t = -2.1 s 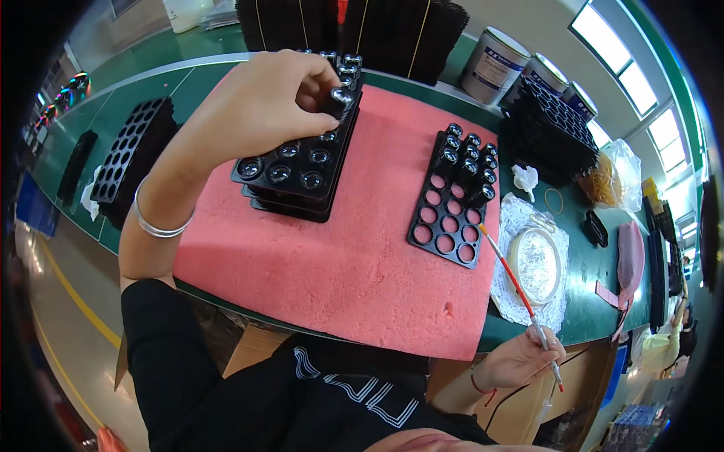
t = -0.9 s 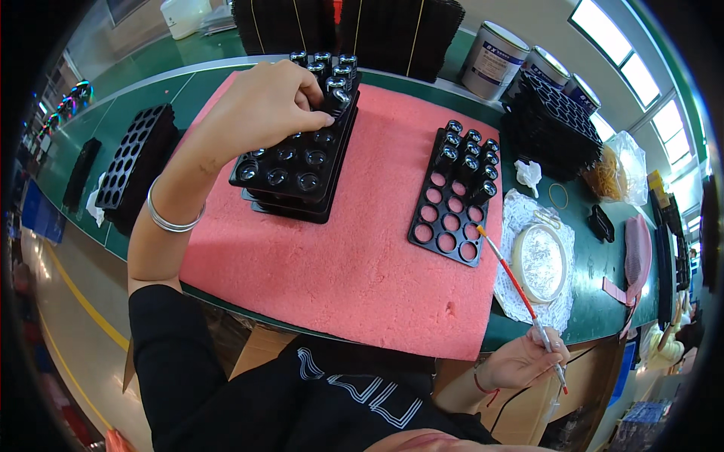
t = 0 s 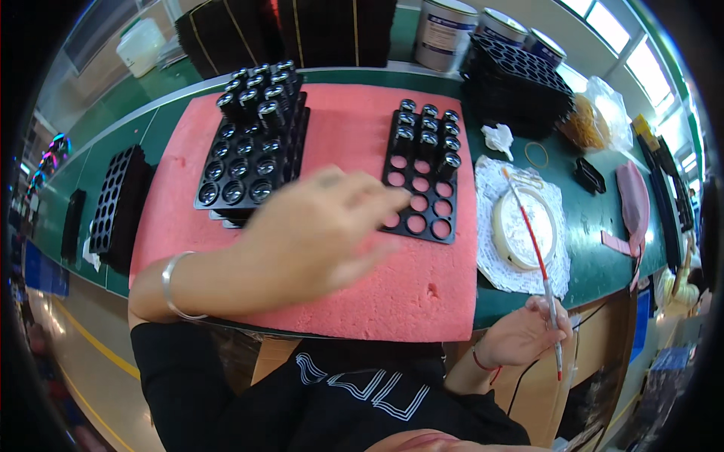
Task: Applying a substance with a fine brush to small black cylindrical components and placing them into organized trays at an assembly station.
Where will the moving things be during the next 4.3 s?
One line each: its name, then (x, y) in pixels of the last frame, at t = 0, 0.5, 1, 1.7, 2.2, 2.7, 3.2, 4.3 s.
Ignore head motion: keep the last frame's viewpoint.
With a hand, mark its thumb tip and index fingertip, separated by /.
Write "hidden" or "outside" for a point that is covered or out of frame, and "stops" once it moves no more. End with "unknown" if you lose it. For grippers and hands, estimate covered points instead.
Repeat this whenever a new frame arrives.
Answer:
fine red and silver brush: (543, 269) (561, 274) (574, 290) (500, 284) (500, 282) (510, 276) (515, 268) (531, 263)
small black cylindrical component: (448, 165) (450, 162) (388, 247) (402, 235) (401, 230) (399, 234) (240, 113) (245, 117)
left hand: (382, 240)/(394, 192) (456, 209)/(460, 178) (381, 267)/(387, 232) (400, 259)/(397, 236) (397, 253)/(405, 229) (388, 259)/(404, 229) (239, 131)/(229, 104) (399, 201)/(411, 157)
right hand: (564, 337)/(561, 317) (576, 340)/(573, 315) (597, 326)/(587, 308) (568, 325)/(554, 314) (557, 326)/(549, 310) (555, 325)/(548, 310) (562, 322)/(551, 309) (560, 337)/(557, 316)

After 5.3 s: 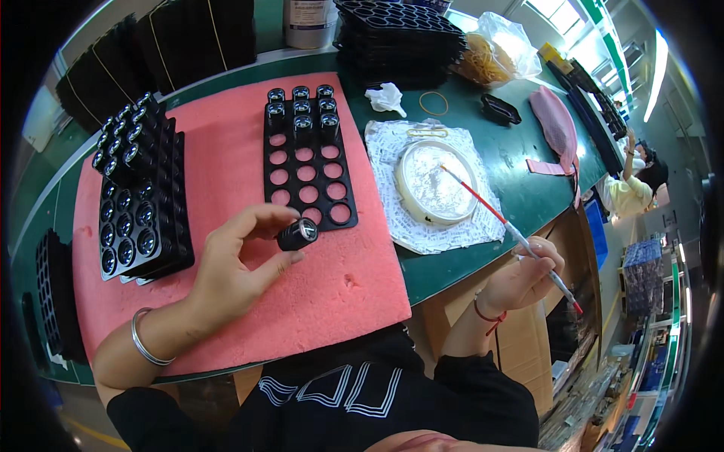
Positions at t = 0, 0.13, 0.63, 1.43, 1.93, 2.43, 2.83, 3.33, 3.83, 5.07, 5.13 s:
fine red and silver brush: (511, 229) (510, 230) (449, 236) (439, 235) (455, 224) (453, 219) (452, 219) (457, 201) (519, 225) (447, 236) (447, 236)
small black cylindrical component: (297, 234) (297, 225) (298, 213) (306, 224) (195, 193) (111, 173) (98, 181) stops
small black cylindrical component: (303, 129) (303, 129) (303, 129) (303, 129) (303, 129) (303, 129) (303, 129) (303, 128) (312, 178) (313, 215) (313, 215)
left hand: (291, 257)/(291, 220) (292, 254)/(292, 216) (294, 235)/(290, 210) (299, 246)/(309, 216) (176, 228)/(168, 176) (107, 189)/(94, 176) (103, 191)/(82, 188) (324, 174)/(312, 129) (313, 224)/(314, 185) (317, 242)/(310, 211) (315, 243)/(309, 211)
right hand: (551, 265)/(535, 247) (552, 263)/(532, 247) (526, 270)/(517, 257) (517, 255)/(500, 251) (524, 266)/(505, 252) (518, 259)/(501, 245) (519, 261)/(502, 246) (520, 266)/(505, 248) (555, 267)/(544, 247) (526, 262)/(511, 253) (526, 260)/(508, 252)

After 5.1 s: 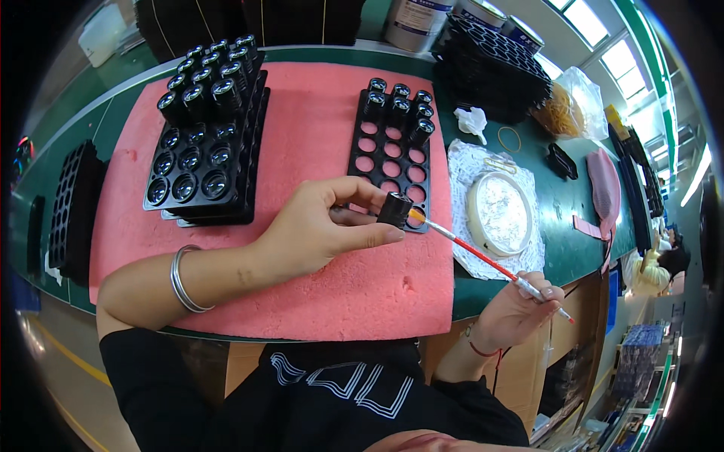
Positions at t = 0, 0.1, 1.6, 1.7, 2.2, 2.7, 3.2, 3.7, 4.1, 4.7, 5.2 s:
fine red and silver brush: (498, 267) (498, 266) (511, 255) (511, 254) (507, 256) (532, 245) (555, 269) (548, 275) (512, 271) (487, 269) (497, 264)
small black cylindrical component: (394, 212) (393, 212) (218, 119) stops
small black cylindrical component: (422, 131) (422, 131) (422, 131) (422, 131) (422, 131) (422, 131) (435, 156) (378, 239) (383, 220) (385, 224) (382, 230)
left hand: (391, 239)/(389, 207) (390, 239)/(388, 207) (212, 134)/(197, 113) (218, 135)/(200, 116) (215, 145)/(183, 135) (427, 203)/(434, 153) (434, 197)/(442, 168) (363, 261)/(373, 227) (375, 248)/(380, 215) (377, 250)/(385, 216) (375, 259)/(387, 221)
right hand: (558, 307)/(549, 296) (559, 306)/(546, 295) (557, 304)/(546, 288) (556, 304)/(546, 289) (554, 306)/(545, 288) (557, 315)/(551, 291) (571, 320)/(568, 297) (577, 309)/(562, 292) (565, 313)/(556, 297) (551, 305)/(538, 296) (552, 306)/(536, 294)

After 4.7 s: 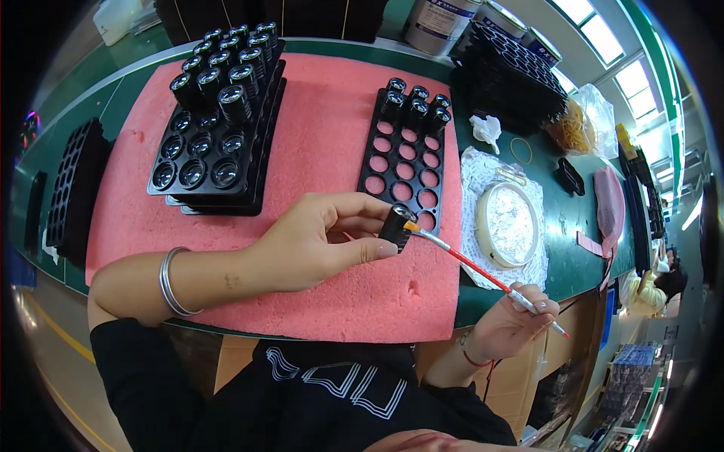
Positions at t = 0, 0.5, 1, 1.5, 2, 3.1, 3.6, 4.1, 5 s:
fine red and silver brush: (492, 279) (502, 274) (507, 266) (506, 267) (526, 268) (557, 282) (552, 282) (496, 287) (484, 275)
small black cylindrical component: (397, 227) (395, 233) (175, 103) (200, 105) stops
small black cylindrical component: (393, 105) (393, 105) (393, 105) (393, 105) (393, 105) (424, 174) (433, 197) (384, 229) (373, 218)
left hand: (388, 253)/(397, 219) (385, 262)/(400, 224) (178, 121)/(164, 88) (207, 128)/(178, 111) (414, 202)/(432, 153) (424, 183)/(447, 134) (425, 205)/(455, 164) (384, 252)/(376, 191) (370, 247)/(363, 184)
right hand: (552, 319)/(540, 309) (552, 320)/(539, 308) (552, 314)/(537, 304) (550, 316)/(534, 307) (551, 331)/(543, 309) (582, 320)/(570, 302) (585, 321)/(570, 307) (558, 331)/(548, 320) (538, 325)/(531, 311)

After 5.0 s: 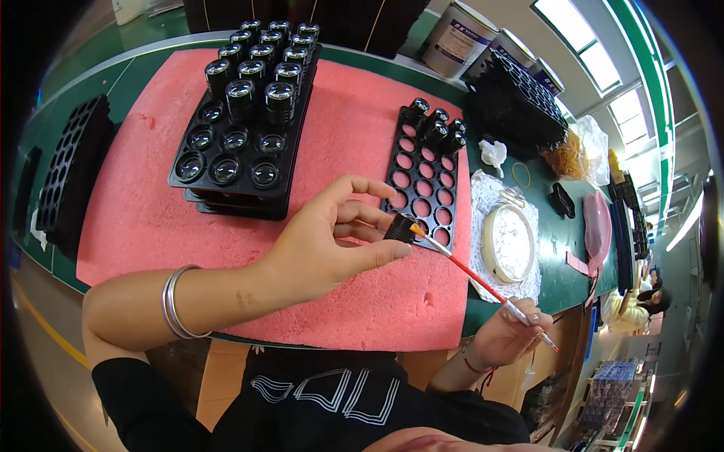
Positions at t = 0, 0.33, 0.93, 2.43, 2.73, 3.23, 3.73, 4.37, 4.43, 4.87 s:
fine red and silver brush: (489, 288) (491, 286) (513, 270) (538, 286) (553, 302) (550, 302) (513, 283) (508, 280) (508, 280) (520, 274)
small black cylindrical component: (399, 231) (398, 229) (296, 145) (207, 98) stops
small black cylindrical component: (436, 132) (436, 132) (436, 132) (442, 134) (440, 248) (416, 245) (421, 224) (428, 220) (428, 219) (429, 228)
left hand: (398, 259)/(391, 198) (391, 247)/(389, 192) (288, 196)/(273, 81) (441, 146)/(433, 126) (423, 254)/(449, 232) (406, 264)/(412, 236) (417, 247)/(415, 225) (424, 239)/(427, 221) (424, 236)/(429, 219) (424, 247)/(433, 221)
right hand: (538, 333)/(531, 320) (540, 328)/(530, 318) (548, 324)/(539, 312) (555, 338)/(550, 320) (573, 337)/(564, 321) (582, 332)/(568, 319) (562, 325)/(557, 313) (556, 326)/(542, 312) stops

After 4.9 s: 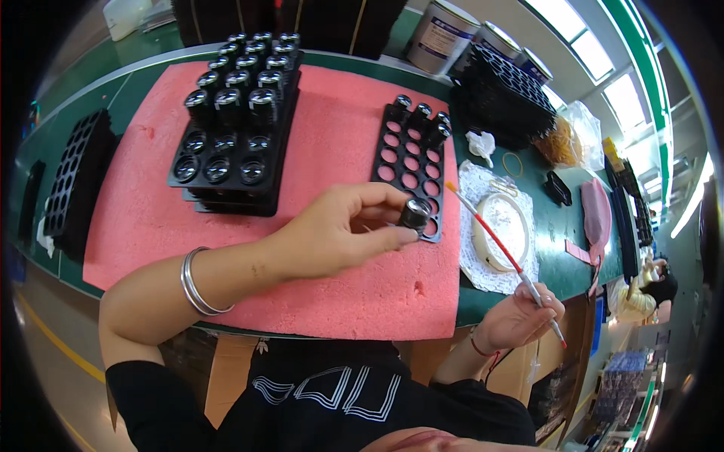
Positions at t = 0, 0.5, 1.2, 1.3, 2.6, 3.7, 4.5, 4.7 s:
fine red and silver brush: (515, 263) (518, 263) (514, 266) (515, 268) (552, 289) (495, 274) (505, 267) (515, 264)
small black cylindrical component: (414, 217) (259, 141) (259, 133) (270, 131) stops
small black cylindrical component: (400, 107) (400, 107) (400, 107) (400, 107) (382, 240) (399, 228) (409, 240) (402, 252)
left hand: (409, 235)/(419, 211) (272, 162)/(256, 138) (280, 158)/(242, 136) (295, 162)/(256, 139) (376, 255)/(398, 199) (395, 254)/(394, 229) (397, 261)/(408, 232) (372, 276)/(383, 225)
right hand: (556, 315)/(543, 298) (553, 313)/(543, 297) (553, 316)/(543, 301) (553, 317)/(543, 301) (576, 324)/(564, 310) (554, 308)/(537, 300) (553, 315)/(537, 299) (554, 317)/(542, 300)

